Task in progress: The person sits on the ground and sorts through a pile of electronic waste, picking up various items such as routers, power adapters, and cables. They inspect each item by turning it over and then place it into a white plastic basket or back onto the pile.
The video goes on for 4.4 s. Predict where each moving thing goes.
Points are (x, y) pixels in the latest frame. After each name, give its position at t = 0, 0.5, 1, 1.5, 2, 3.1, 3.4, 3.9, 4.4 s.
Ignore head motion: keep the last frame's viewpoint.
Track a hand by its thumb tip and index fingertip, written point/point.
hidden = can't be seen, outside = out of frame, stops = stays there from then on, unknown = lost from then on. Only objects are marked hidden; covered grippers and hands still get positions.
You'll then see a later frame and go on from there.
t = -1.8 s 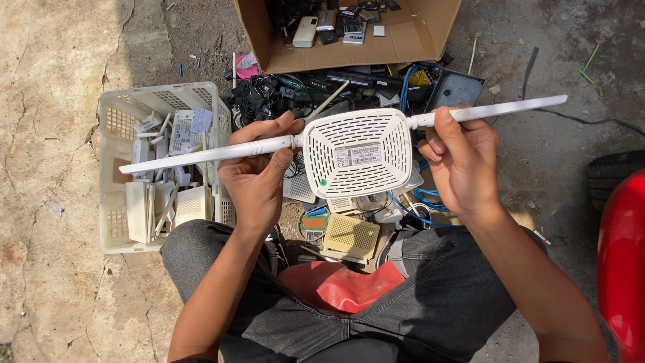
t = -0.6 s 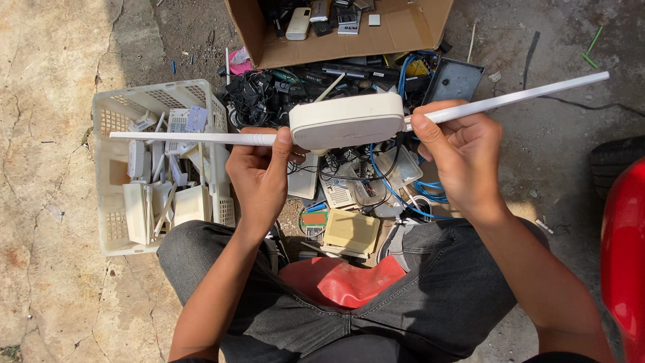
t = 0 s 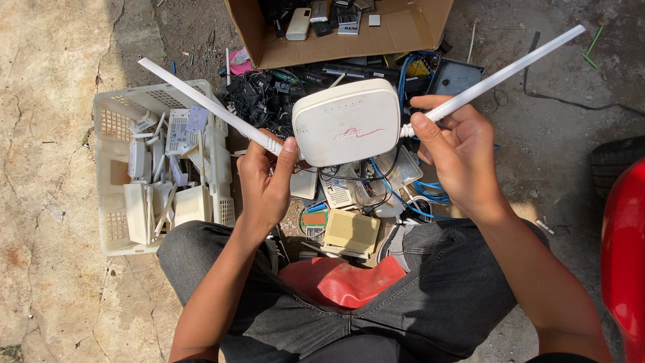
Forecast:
white router with two antennas: (347, 123) (345, 132) (340, 142) (337, 144) (341, 140) (335, 133) (271, 141) (172, 153) (179, 142)
left hand: (292, 138)/(294, 153) (289, 149)/(297, 162) (282, 145)/(292, 165) (277, 143)/(294, 162) (294, 142)/(293, 158) (297, 146)/(293, 127) (232, 164)/(227, 147) (161, 177)/(153, 172) (195, 168)/(189, 164)
right hand: (416, 117)/(414, 102) (412, 121)/(408, 106) (397, 136)/(391, 111) (389, 144)/(382, 113) (395, 137)/(392, 118) (392, 128)/(392, 102) (321, 126)/(314, 111) (192, 122)/(191, 114) (169, 121)/(164, 107)

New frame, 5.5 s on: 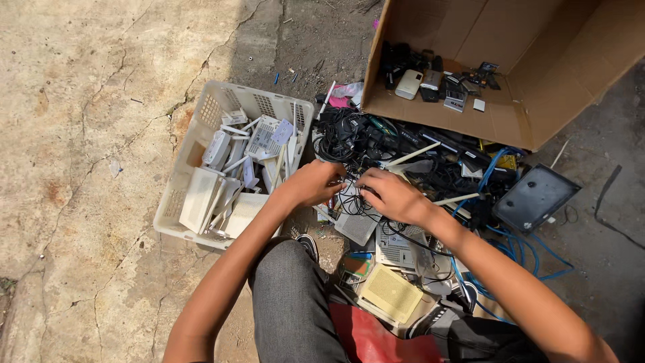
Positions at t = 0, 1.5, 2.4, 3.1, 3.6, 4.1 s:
yellowed cream router with two antennas: (399, 178) (399, 178) (399, 178) (399, 195) (407, 185) (457, 204)
left hand: (343, 185)/(345, 179) (422, 260)/(420, 251) (410, 236)/(410, 234) (405, 219)/(397, 179) (410, 213)/(413, 159) (472, 240)/(452, 179)
right hand: (362, 191)/(357, 186) (480, 266)/(479, 263) (491, 273)/(484, 264) (490, 262)/(477, 250) (480, 251)/(469, 236) (518, 262)/(507, 236)

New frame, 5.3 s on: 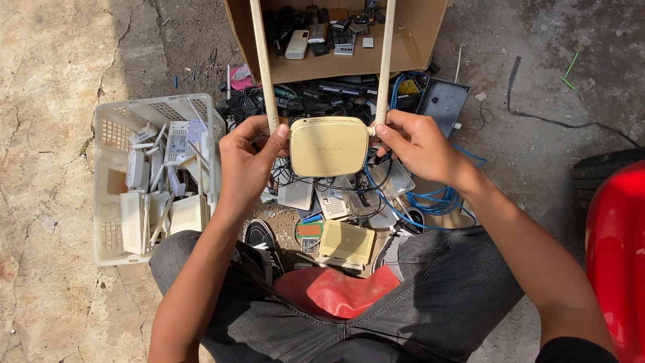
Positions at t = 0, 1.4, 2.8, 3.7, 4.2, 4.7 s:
yellowed cream router with two antennas: (329, 146) (331, 143) (341, 134) (353, 146) (358, 142) (352, 130)
left hand: (284, 126)/(283, 119) (278, 112)/(291, 125) (298, 129)/(303, 124) (313, 136)/(320, 139) (329, 161)/(326, 141) (313, 134)/(316, 129)
right hand: (378, 124)/(375, 136) (379, 122)/(371, 119) (385, 122)/(377, 113) (394, 139)/(396, 138) (394, 141)/(394, 141) (392, 122)/(389, 113)

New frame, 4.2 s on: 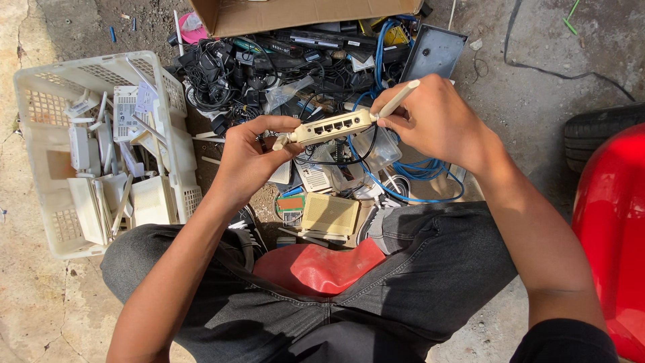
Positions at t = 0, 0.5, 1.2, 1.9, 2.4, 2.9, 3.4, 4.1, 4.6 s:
yellowed cream router with two antennas: (333, 127) (325, 112) (337, 79) (337, 89) (327, 91) (312, 127) (313, 121) (325, 110) (325, 98)
left hand: (301, 145)/(295, 119) (277, 113)/(281, 105) (303, 140)/(297, 122) (291, 141)/(299, 119) (269, 109)/(269, 104) (245, 98)/(247, 85) (235, 93)/(215, 88) (260, 115)/(253, 82) (267, 112)/(254, 82)
right hand: (378, 119)/(377, 119) (376, 94)/(371, 83) (395, 49)/(400, 36) (390, 55)/(394, 39) (389, 53)/(396, 38) (363, 85)/(351, 41) (359, 82)/(352, 64) (372, 78)/(360, 42) (375, 71)/(358, 58)

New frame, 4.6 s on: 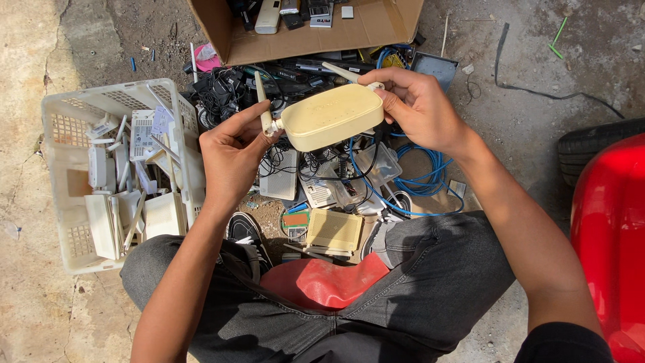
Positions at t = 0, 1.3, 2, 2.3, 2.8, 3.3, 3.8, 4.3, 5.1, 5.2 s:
yellowed cream router with two antennas: (332, 117) (314, 102) (312, 117) (313, 139) (332, 149) (319, 128) (317, 128) (310, 133) (327, 140) (324, 139)
left hand: (280, 130)/(269, 104) (271, 129)/(271, 116) (251, 108)/(265, 109) (257, 109)/(283, 122) (284, 123)/(297, 151) (245, 105)/(258, 134) (266, 112)/(262, 122) (269, 118)/(256, 119) (301, 151)/(291, 152) (300, 148)/(274, 162)
right hand: (376, 93)/(360, 82) (366, 91)/(356, 90) (360, 94)/(352, 91) (334, 146)/(331, 131) (339, 127)/(340, 117) (359, 85)/(358, 102) (353, 95)/(350, 103) (345, 103)/(350, 118) (350, 94)/(346, 95) (348, 98)/(341, 93)

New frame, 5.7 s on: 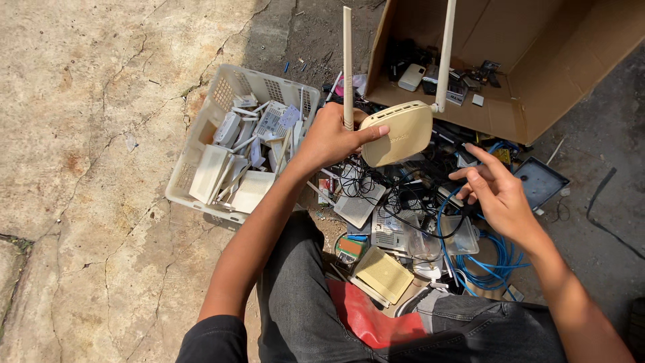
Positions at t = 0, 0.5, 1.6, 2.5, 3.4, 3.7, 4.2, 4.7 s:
yellowed cream router with two antennas: (397, 133) (280, 113) (284, 115) (289, 117) stops
black power adapter with cable: hidden hidden hidden hidden (415, 181) (412, 178) (465, 189) (462, 196)
left hand: (388, 127)/(356, 142) (279, 121)/(261, 133) (276, 128)/(259, 127) (449, 200)/(441, 187) (411, 192)/(413, 184) (412, 195)/(414, 189) (448, 201)/(452, 184) (451, 212)/(452, 192)
right hand: (471, 174)/(467, 145) (413, 188)/(404, 169) (416, 194)/(408, 187) (499, 225)/(486, 218) (495, 218)/(490, 223) (491, 213)/(478, 210) (496, 205)/(492, 190) (462, 201)/(469, 189)

